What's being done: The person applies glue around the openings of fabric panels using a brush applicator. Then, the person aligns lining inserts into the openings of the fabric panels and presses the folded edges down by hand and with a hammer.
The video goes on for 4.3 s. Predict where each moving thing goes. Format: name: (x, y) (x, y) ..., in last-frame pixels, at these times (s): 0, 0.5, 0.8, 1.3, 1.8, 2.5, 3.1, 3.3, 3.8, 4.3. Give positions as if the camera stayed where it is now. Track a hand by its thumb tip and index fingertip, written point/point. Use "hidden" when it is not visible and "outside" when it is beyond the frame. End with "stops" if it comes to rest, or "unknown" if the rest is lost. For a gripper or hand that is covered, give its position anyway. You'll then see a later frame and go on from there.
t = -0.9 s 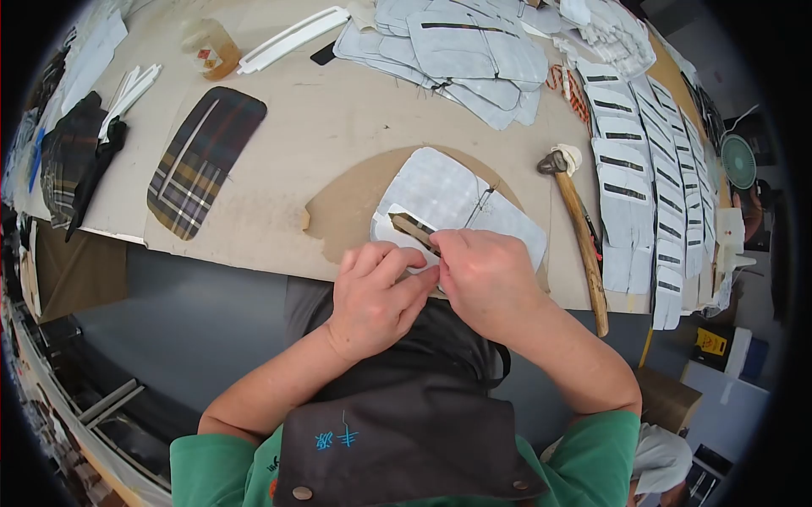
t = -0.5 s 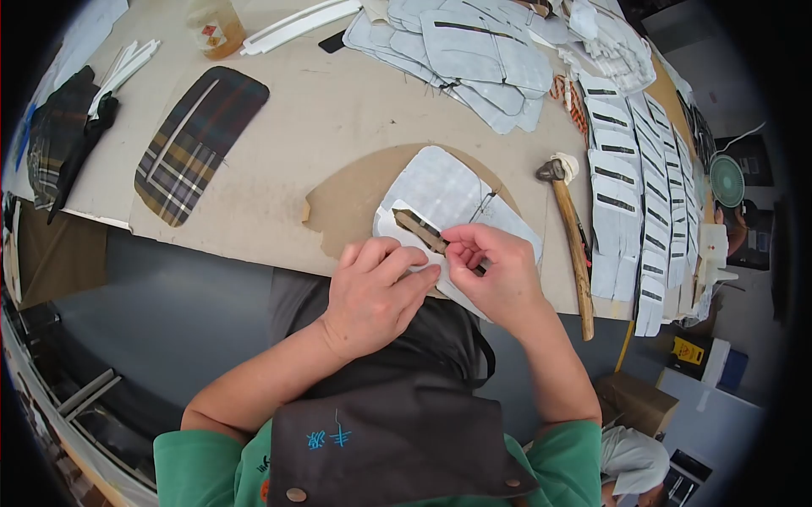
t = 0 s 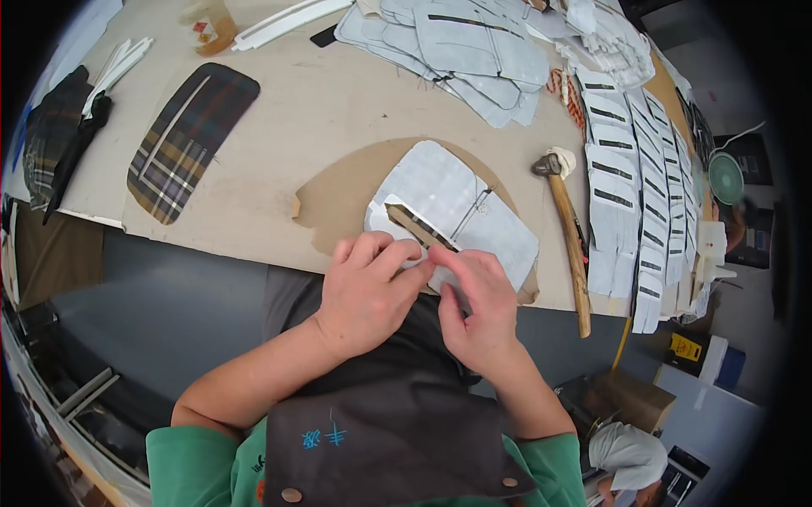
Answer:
left hand: (413, 284)/(431, 267) (415, 281)/(429, 264) (416, 281)/(432, 266) (421, 284)/(432, 266) (425, 282)/(434, 269) stops
right hand: (454, 281)/(443, 247) (459, 296)/(458, 252) (463, 301)/(454, 255) (466, 282)/(473, 249) (479, 249)/(480, 234) (453, 265)/(450, 251) (469, 252)/(466, 235) (477, 259)/(475, 243) (448, 261)/(447, 247) (459, 265)/(456, 246)

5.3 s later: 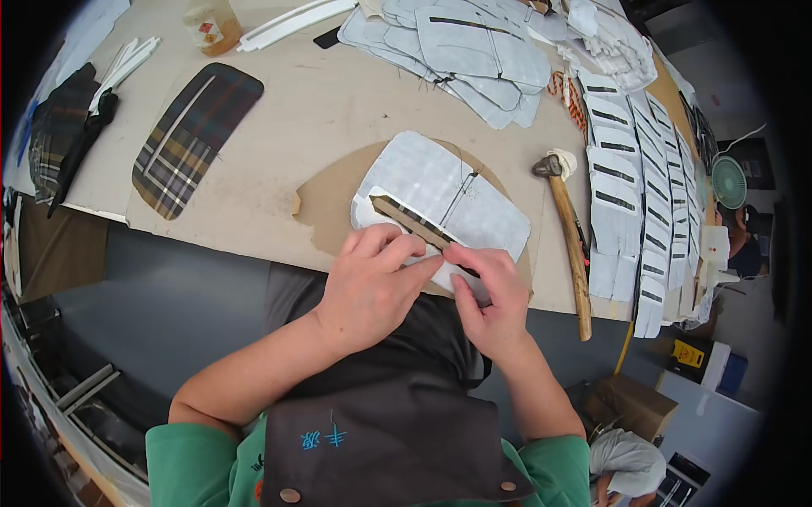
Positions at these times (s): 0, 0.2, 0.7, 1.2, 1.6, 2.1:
left hand: (418, 276)/(438, 258) (414, 278)/(432, 260) (377, 257)/(382, 241) (377, 260)/(384, 238) (377, 261)/(386, 239) (410, 270)/(418, 256)
right hand: (459, 278)/(454, 250) (454, 281)/(447, 251) (415, 245)/(413, 207) (409, 253)/(397, 214) (416, 256)/(407, 214) (449, 267)/(454, 232)

